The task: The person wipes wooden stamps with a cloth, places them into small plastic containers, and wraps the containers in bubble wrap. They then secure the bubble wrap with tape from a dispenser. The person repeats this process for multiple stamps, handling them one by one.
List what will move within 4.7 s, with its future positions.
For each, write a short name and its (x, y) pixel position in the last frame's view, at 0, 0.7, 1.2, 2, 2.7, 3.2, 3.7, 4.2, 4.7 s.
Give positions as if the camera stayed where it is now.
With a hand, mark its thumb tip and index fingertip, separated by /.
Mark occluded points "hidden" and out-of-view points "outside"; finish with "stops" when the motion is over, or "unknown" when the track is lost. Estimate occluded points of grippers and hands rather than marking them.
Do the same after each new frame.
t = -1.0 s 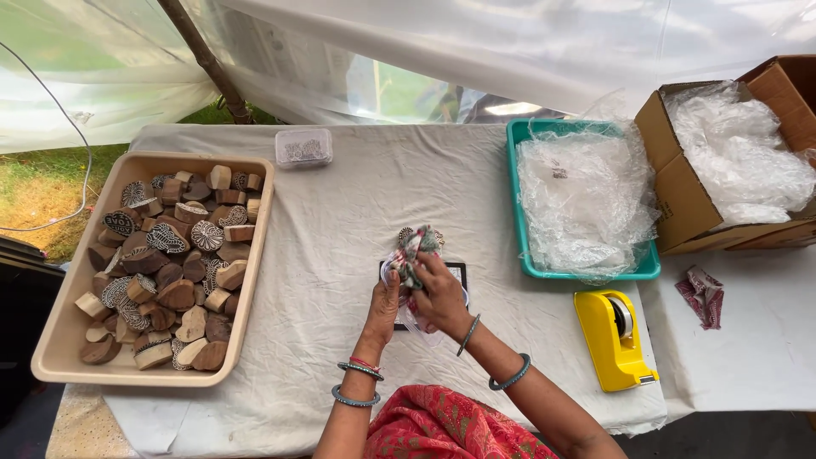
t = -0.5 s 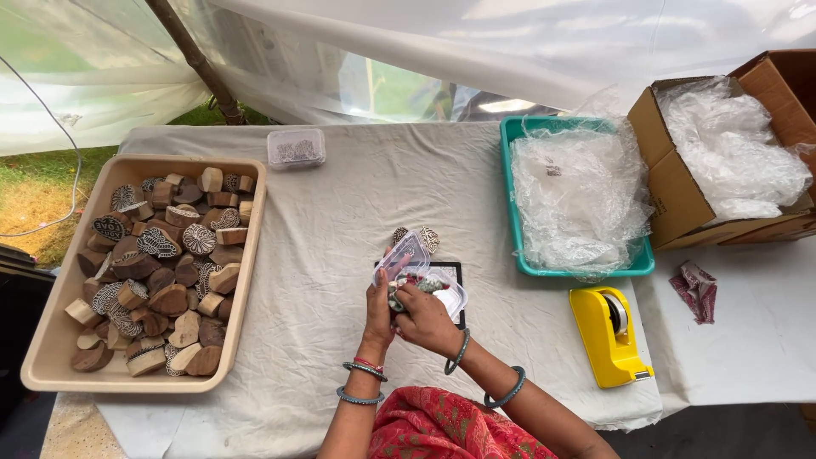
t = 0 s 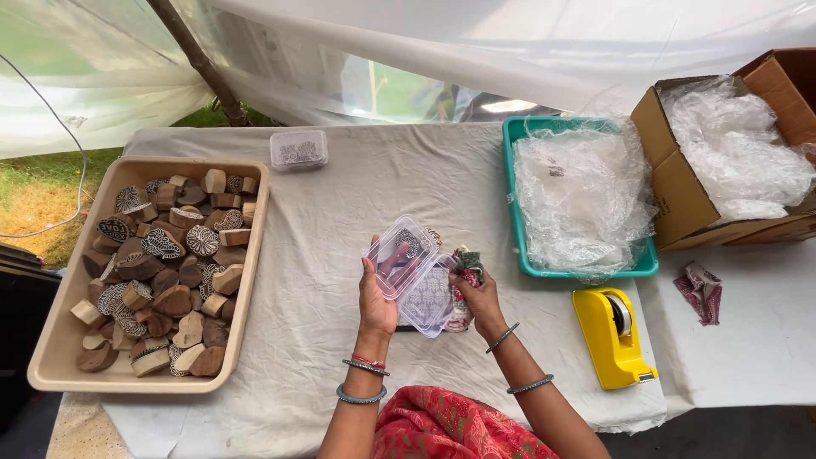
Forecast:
clear hinged plastic container: (416, 275) (393, 251) (399, 244) (392, 230) (392, 243) (395, 247) (433, 265) (407, 264) (416, 297)
red, green and white patterned cloth: (464, 280) (414, 262) (410, 276) (432, 300) (447, 250) (427, 301) (444, 312) (515, 275) (421, 265)
left hand: (362, 259)/(377, 236) (403, 266)/(408, 254) (397, 261)/(406, 249) (386, 238)/(391, 233) (390, 250)/(392, 240) (383, 253)/(394, 243) (420, 261)/(422, 253) (396, 262)/(399, 254) (417, 278)/(410, 267)
right hand: (452, 277)/(457, 264) (417, 281)/(422, 258) (418, 294)/(415, 278) (442, 297)/(431, 285) (454, 241)/(450, 236) (440, 302)/(432, 282) (442, 263)/(424, 266) (530, 258)/(521, 254) (432, 285)/(433, 258)

